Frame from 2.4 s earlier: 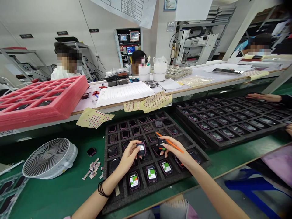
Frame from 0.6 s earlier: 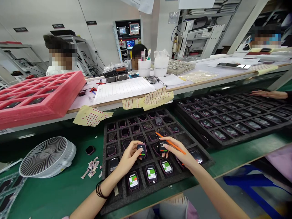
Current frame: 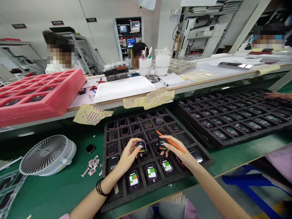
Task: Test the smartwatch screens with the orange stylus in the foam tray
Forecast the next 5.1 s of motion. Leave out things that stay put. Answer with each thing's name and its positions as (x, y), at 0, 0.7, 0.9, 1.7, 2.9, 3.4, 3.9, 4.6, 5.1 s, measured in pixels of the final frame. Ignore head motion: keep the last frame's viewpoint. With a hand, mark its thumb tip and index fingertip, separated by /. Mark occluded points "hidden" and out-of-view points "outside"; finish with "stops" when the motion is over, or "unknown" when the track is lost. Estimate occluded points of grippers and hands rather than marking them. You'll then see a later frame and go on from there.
left hand: (141, 145)/(142, 142) (140, 145)/(141, 142) (140, 144)/(141, 142) (144, 149)/(140, 141) (143, 148)/(141, 142) (142, 145)/(142, 146) (145, 149)/(143, 144) stops
right hand: (164, 143)/(160, 138) (165, 142)/(160, 138) (165, 142)/(160, 138) (162, 148)/(158, 138) (162, 146)/(160, 138) (165, 141)/(161, 140) (162, 145)/(160, 139) stops

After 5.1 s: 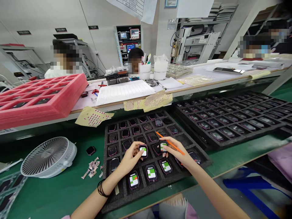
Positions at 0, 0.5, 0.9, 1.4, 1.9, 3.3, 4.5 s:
purple-cased smartwatch: (163, 146) (163, 147) (163, 147) (163, 147) (163, 147) (169, 147) (168, 147)
orange stylus: (170, 143) (170, 144) (170, 143) (170, 143) (170, 143) (192, 94) (174, 139)
right hand: (162, 146)/(159, 141) (162, 146)/(159, 141) (162, 146)/(159, 141) (162, 146)/(159, 141) (162, 144)/(159, 141) (182, 93)/(182, 88) (166, 153)/(164, 141)

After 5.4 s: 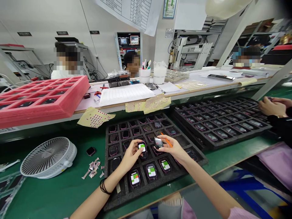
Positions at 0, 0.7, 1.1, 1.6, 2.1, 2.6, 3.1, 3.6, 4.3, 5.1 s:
purple-cased smartwatch: (158, 143) (160, 145) (161, 146) (161, 146) (162, 145) (161, 147) (156, 152) (159, 150) (158, 147) (160, 148)
orange stylus: (167, 140) (167, 141) (167, 143) (167, 144) (167, 142) (165, 147) (161, 148) (164, 145) stops
right hand: (159, 150)/(158, 138) (160, 145)/(156, 137) (162, 143)/(157, 137) (163, 142)/(158, 138) (163, 143)/(158, 138) (161, 143)/(156, 141) (156, 150)/(152, 147) (159, 146)/(155, 144) (158, 148)/(155, 141) (160, 146)/(157, 143)

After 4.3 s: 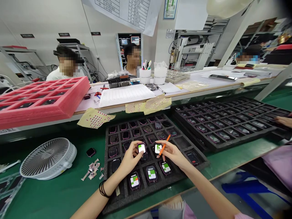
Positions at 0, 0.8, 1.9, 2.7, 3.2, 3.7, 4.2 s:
purple-cased smartwatch: (142, 148) (142, 151) (142, 150) (144, 155) (144, 153) stops
purple-cased smartwatch: (158, 148) (161, 150) (161, 149) (167, 146) (171, 144) (162, 147) (164, 148)
orange stylus: (165, 145) (166, 145) (167, 144) (170, 143) (169, 144) stops
left hand: (144, 151)/(142, 144) (144, 151)/(143, 147) (143, 150)/(143, 145) (146, 152)/(146, 151) (145, 151)/(145, 149) stops
right hand: (159, 149)/(155, 142) (160, 147)/(157, 144) (161, 146)/(157, 143) (166, 142)/(163, 141) (171, 139)/(168, 139) (162, 145)/(159, 141) (160, 149)/(160, 143)

